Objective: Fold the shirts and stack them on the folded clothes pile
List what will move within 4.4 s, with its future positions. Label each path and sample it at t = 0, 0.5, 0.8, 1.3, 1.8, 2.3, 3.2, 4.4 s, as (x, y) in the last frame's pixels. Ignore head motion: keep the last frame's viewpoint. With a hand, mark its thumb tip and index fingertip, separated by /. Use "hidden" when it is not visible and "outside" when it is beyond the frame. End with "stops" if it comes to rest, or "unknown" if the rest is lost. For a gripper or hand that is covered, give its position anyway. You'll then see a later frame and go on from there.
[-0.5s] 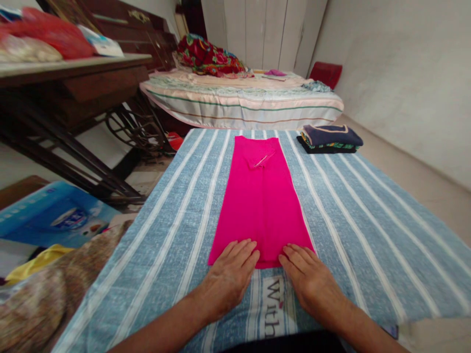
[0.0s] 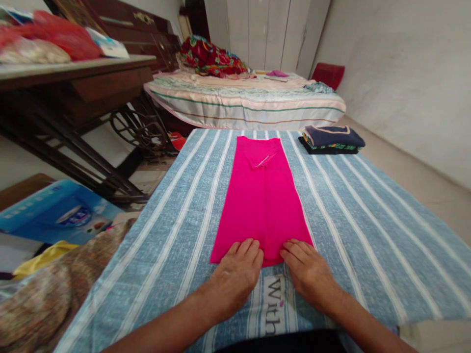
left hand: (253, 273)/(265, 254) (261, 262)/(264, 254) (263, 257)/(264, 253) (260, 251)/(263, 251) (262, 244)/(262, 246) (262, 242)/(261, 246) (263, 242)/(265, 246) (258, 249)/(262, 241)
right hand: (293, 261)/(279, 253) (291, 250)/(279, 250) (290, 247)/(279, 248) (287, 241)/(280, 241) (286, 240)/(279, 241) (287, 240)/(277, 241) (277, 242)/(275, 247) (276, 246)/(271, 246)

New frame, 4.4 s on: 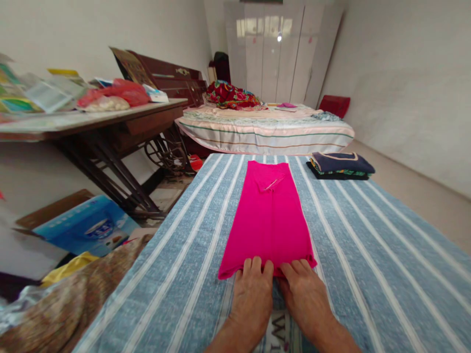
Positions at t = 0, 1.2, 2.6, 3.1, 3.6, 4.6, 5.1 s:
pink T-shirt: (270, 218) (270, 218) (270, 219) (271, 232) (268, 234) (265, 206) (266, 207)
left hand: (264, 276)/(270, 267) (243, 277)/(254, 266) (247, 274)/(256, 266) (246, 291)/(261, 277) (240, 295)/(251, 297) (244, 183)/(242, 181) (248, 177)/(246, 177)
right hand: (284, 275)/(279, 275) (286, 281)/(279, 280) (288, 277)/(282, 276) (306, 297)/(293, 288) (306, 284)/(304, 293) (275, 184)/(279, 185) (274, 179)/(279, 180)

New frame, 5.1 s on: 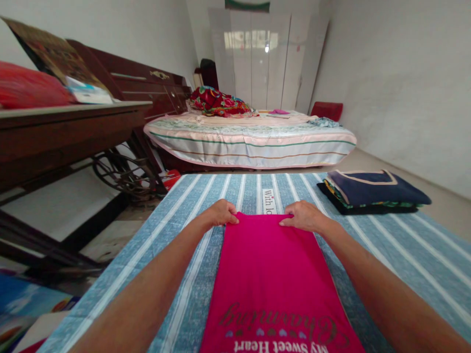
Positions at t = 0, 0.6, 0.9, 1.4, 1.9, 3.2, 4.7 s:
pink T-shirt: (274, 282) (275, 279) (274, 284) (275, 289) (277, 292) (281, 283) (281, 283)
left hand: (238, 222)/(235, 222) (237, 217)/(236, 215) (236, 217)/(233, 214) (234, 214)/(232, 210) (238, 217)/(236, 211) (310, 303)/(298, 257) (318, 277)/(324, 275)
right hand: (282, 222)/(289, 221) (297, 213)/(296, 215) (296, 214)/(296, 214) (297, 211)/(297, 212) (308, 215)/(307, 212) (347, 286)/(346, 297) (342, 285)/(328, 273)

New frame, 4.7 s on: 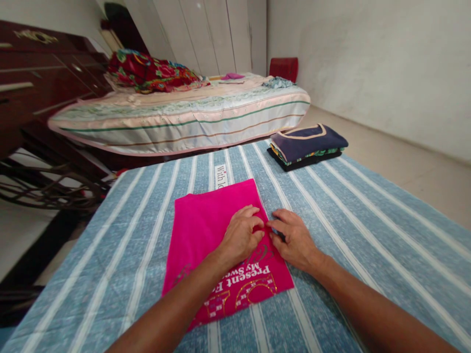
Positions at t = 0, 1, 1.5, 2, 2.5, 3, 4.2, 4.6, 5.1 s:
left hand: (259, 233)/(264, 230) (253, 217)/(256, 225) (80, 220)/(78, 234) unknown
right hand: (274, 233)/(265, 227) (273, 233)/(265, 227) (274, 234)/(266, 228) (274, 236)/(268, 230) (275, 229)/(273, 232) (272, 233)/(274, 239) (274, 237)/(267, 227) (272, 237)/(268, 227) (253, 255)/(250, 229)

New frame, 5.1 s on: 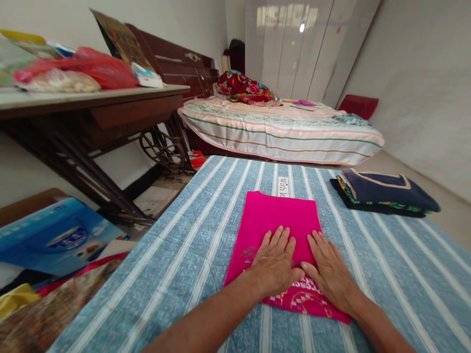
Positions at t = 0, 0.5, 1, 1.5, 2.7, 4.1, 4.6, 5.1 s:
pink T-shirt: (284, 247) (284, 247) (284, 247) (284, 247) (279, 238) (282, 228) (279, 214) (278, 212)
left hand: (305, 271)/(295, 240) (289, 273)/(278, 241) (268, 283)/(266, 253) (245, 298)/(262, 273) (314, 249)/(324, 245) (280, 227)/(284, 232) (260, 191)/(264, 199) (257, 198)/(257, 195)
right hand: (304, 261)/(305, 237) (306, 264)/(308, 241) (307, 303)/(301, 273) (320, 297)/(303, 275) (303, 290)/(284, 268) (298, 230)/(307, 238) (289, 198)/(292, 200) (300, 199)/(303, 197)

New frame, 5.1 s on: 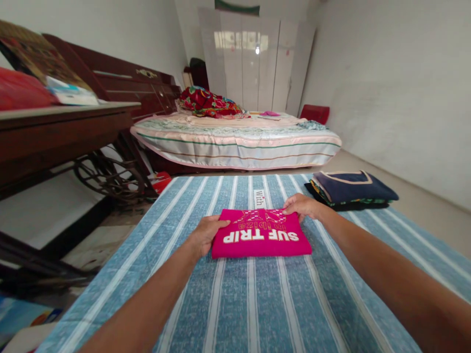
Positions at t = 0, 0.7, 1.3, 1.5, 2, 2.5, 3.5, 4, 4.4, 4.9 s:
pink T-shirt: (261, 233) (262, 234) (261, 233) (263, 232) outside outside outside outside outside outside
left hand: (232, 224)/(232, 220) (229, 221)/(219, 218) (236, 217)/(229, 211) (236, 212)/(229, 208) outside outside outside outside outside unknown
right hand: (281, 214)/(284, 211) (286, 216)/(290, 211) (283, 222)/(287, 216) (286, 217)/(288, 214) outside outside outside outside outside outside

